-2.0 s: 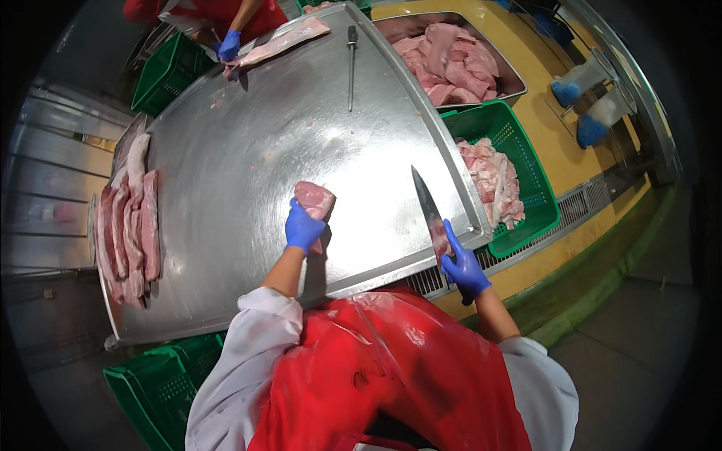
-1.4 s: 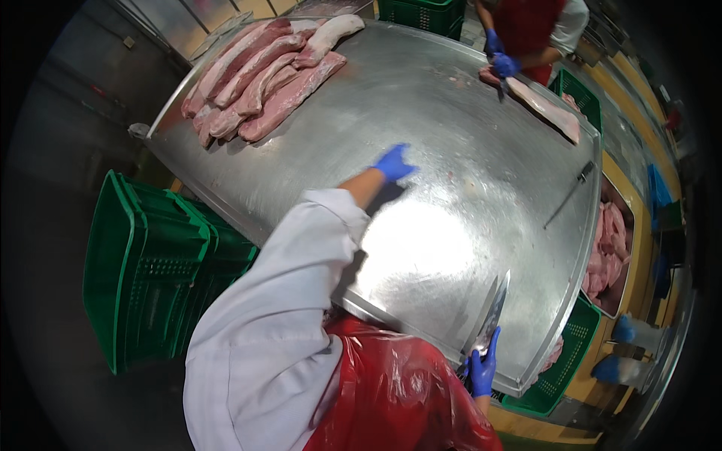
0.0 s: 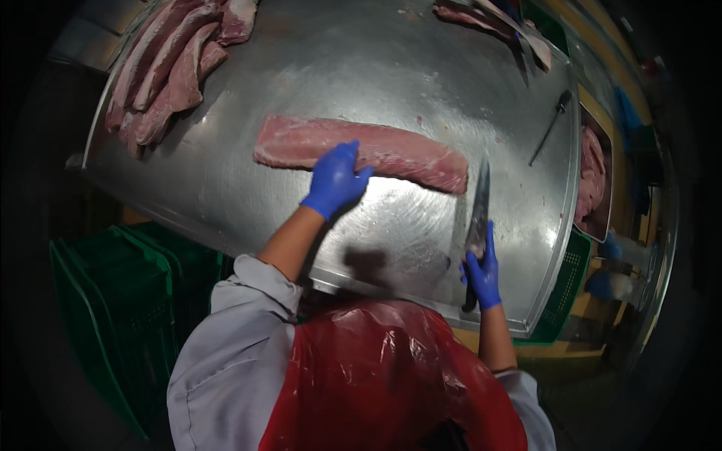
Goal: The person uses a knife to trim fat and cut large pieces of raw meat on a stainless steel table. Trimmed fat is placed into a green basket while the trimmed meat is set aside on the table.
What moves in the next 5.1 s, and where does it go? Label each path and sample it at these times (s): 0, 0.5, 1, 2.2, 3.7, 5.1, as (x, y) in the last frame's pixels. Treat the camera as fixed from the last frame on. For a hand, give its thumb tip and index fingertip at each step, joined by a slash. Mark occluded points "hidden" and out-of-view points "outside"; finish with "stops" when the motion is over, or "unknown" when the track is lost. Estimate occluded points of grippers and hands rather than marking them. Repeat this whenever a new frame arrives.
large knife with black handle: (477, 231) (493, 190) (461, 183) (451, 246) (512, 256) (506, 276)
long pork loin: (361, 149) (453, 215) (457, 219) (455, 220) (444, 212) (437, 240)
left hand: (367, 168)/(349, 141) (457, 177)/(448, 179) (448, 178)/(441, 182) (437, 171)/(429, 170) (391, 255)/(355, 218) (448, 243)/(460, 211)
right hand: (467, 255)/(489, 225) (488, 205)/(511, 182) (464, 192)/(472, 164) (468, 266)/(449, 232) (503, 269)/(524, 243) (496, 289)/(518, 268)

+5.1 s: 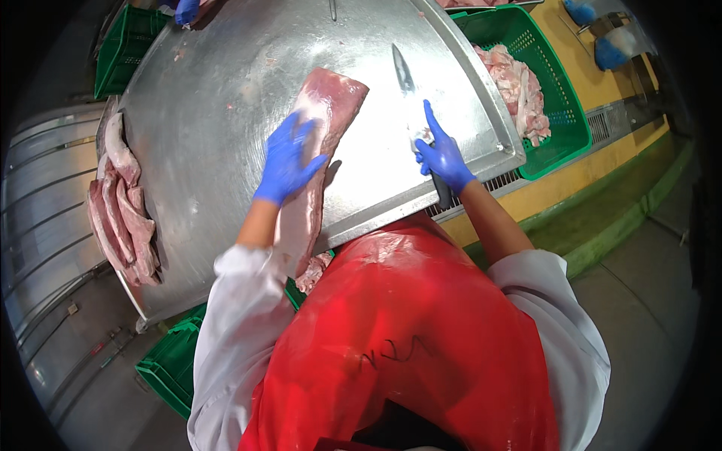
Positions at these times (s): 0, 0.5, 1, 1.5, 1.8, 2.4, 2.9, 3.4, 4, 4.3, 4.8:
large knife with black handle: (419, 124) (316, 85) (307, 90) (318, 149) (308, 117) (300, 143) (366, 246) (462, 190) (315, 150) (266, 190) (330, 227)
long pork loin: (310, 163) (288, 146) (290, 148) (272, 147) (270, 138) (268, 139) (267, 138) (262, 148) (259, 156) (243, 168) (225, 190)
small curved meat scrap: hidden hidden hidden (291, 108) (300, 87) stops
strip of lean meat: hidden hidden hidden hidden hidden hidden hidden hidden hidden (252, 219) (214, 240)
left hand: (321, 157)/(305, 126) (282, 91)/(273, 71) (286, 97)/(276, 73) (250, 89)/(236, 73) (273, 135)/(252, 111) (267, 129)/(250, 108) (276, 123)/(245, 107) (243, 167)/(237, 159) (277, 231)/(267, 221) (234, 216)/(232, 215) (182, 232)/(182, 230)
right hand: (419, 145)/(425, 104) (314, 92)/(316, 60) (307, 94)/(304, 63) (337, 164)/(323, 130) (312, 125)/(305, 93) (300, 144)/(289, 116) (384, 258)/(362, 221) (466, 212)/(471, 167) (329, 160)/(302, 128) (270, 198)/(249, 175) (319, 228)/(279, 216)

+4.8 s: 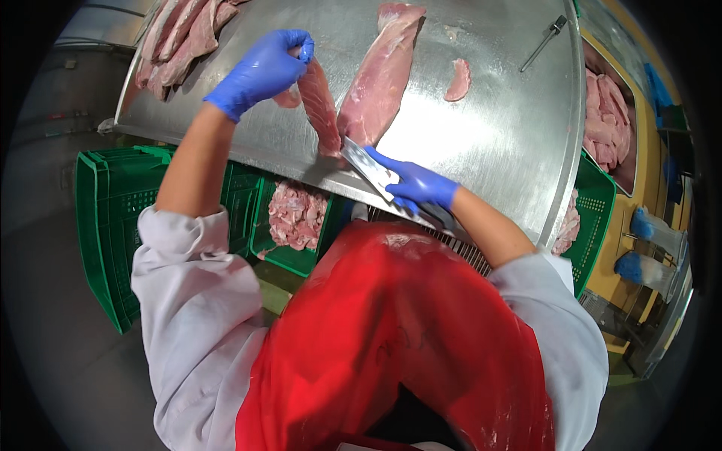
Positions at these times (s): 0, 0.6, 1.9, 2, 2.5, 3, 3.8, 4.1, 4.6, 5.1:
large knife with black handle: (393, 188) (518, 227) (513, 176) (520, 193) (521, 254) (514, 250) (437, 95) (438, 90) (411, 133) (399, 93)
long pork loin: (379, 81) (379, 81) (375, 85) (378, 73) (379, 60) (388, 93) (386, 96) (360, 94) stops
strip of lean meat: (318, 101) (470, 91) hidden hidden hidden hidden hidden hidden hidden hidden
left hand: (300, 65)/(304, 64) (469, 61)/(456, 55) (353, 139)/(337, 116) (332, 130)/(328, 113) (419, 48)/(414, 38) (434, 73)/(424, 69) (441, 63)/(429, 65) (462, 78)/(455, 79) (473, 84)/(471, 84) (482, 78)/(481, 78)
right hand: (384, 180)/(361, 141) (517, 250)/(520, 207) (506, 201)/(522, 163) (511, 218)/(531, 185) (509, 270)/(536, 248) (505, 259)/(533, 240) (430, 98)/(442, 75) (423, 100)/(418, 97) (406, 143)/(411, 127) (390, 109)/(400, 87)

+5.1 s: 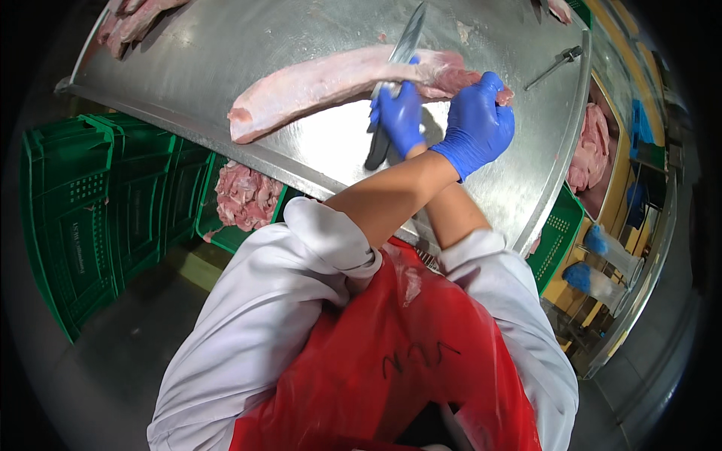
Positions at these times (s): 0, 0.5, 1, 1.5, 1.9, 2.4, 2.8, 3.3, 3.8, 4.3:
large knife with black handle: (390, 85) (329, 126) (303, 109) (266, 124) (235, 141) (224, 120) (212, 105) (391, 229) (433, 201) (435, 179)
long pork loin: (338, 81) (332, 83) (332, 78) (319, 78) (356, 68) (308, 75) (322, 71) stops
long strip of fat with meat: (446, 77) (438, 80) (413, 85) (388, 93) (415, 99) (360, 108) (462, 33) (482, 149) (461, 158) (459, 161)
left hand: (502, 97)/(500, 97) (534, 101)/(532, 101) (575, 136)/(575, 137) (548, 192)/(565, 179) (254, 155)/(262, 137) (500, 192)/(536, 168) (659, 281)/(665, 264) (338, 32)/(345, 26) (364, 161)/(357, 146) (365, 172)/(362, 161)
right hand: (377, 101)/(392, 76) (325, 136)/(345, 98) (294, 108)/(314, 82) (257, 115)/(265, 101) (228, 122)/(238, 100) (214, 135)/(223, 105) (203, 152)/(206, 115) (410, 242)/(390, 201) (441, 224)/(446, 186) (442, 199)/(442, 163)

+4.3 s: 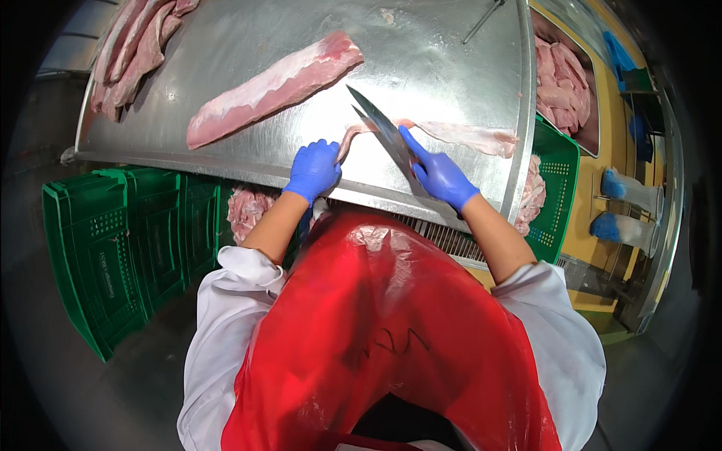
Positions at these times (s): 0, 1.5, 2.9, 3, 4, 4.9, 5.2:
large knife with black handle: (397, 147) (511, 240) (423, 162) (440, 175) (446, 144) (394, 81) (381, 68)
long pork loin: (276, 90) (276, 90) (276, 90) (276, 90) (276, 90) (296, 76) (306, 84)
long strip of fat with meat: (420, 127) (441, 130) (422, 55) (588, 75) hidden hidden hidden
left hand: (337, 161)/(333, 152) (442, 124)/(441, 129) (444, 22)/(443, 28) (608, 49)/(607, 50) (221, 181)/(216, 181) (356, 52)/(347, 48) (333, 53)/(326, 55)
right hand: (410, 164)/(399, 131) (499, 256)/(524, 238) (435, 186)/(433, 152) (443, 196)/(452, 163) (443, 163)/(462, 132) (384, 83)/(412, 66) (373, 75)/(399, 54)

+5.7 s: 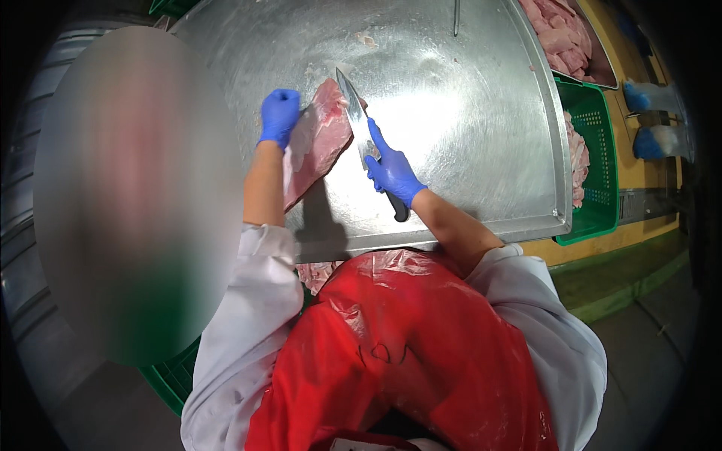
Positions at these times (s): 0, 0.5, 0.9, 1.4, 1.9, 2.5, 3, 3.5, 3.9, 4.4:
large knife with black handle: (367, 144) (357, 122) (433, 147) (338, 126) (339, 173) (318, 176) (309, 185) (295, 208) (288, 208) (264, 189)
long pork loin: (310, 147) (310, 147) (308, 145) (309, 152) (302, 155) (294, 159) (287, 161) (277, 163) (268, 182) (262, 178)
thin strip of white fat: hidden hidden hidden hidden (307, 97) (298, 100) (283, 124) (279, 134) (274, 143) (250, 147)
left hand: (292, 94)/(291, 98) (262, 132)/(257, 133) (359, 106)/(337, 98) (315, 103)/(313, 112) (304, 84)/(306, 93) (292, 77)/(297, 82) (292, 73)/(297, 79) (269, 67)/(280, 77) (311, 76)/(317, 87) (277, 83)/(285, 87)
right hand: (368, 159)/(371, 122) (356, 133)/(362, 100) (436, 166)/(445, 127) (339, 135)/(335, 100) (338, 176)/(335, 137) (316, 181)/(315, 145) (308, 190)/(308, 156) (289, 200)/(285, 168) (289, 212)/(287, 188) (260, 197)/(258, 172)

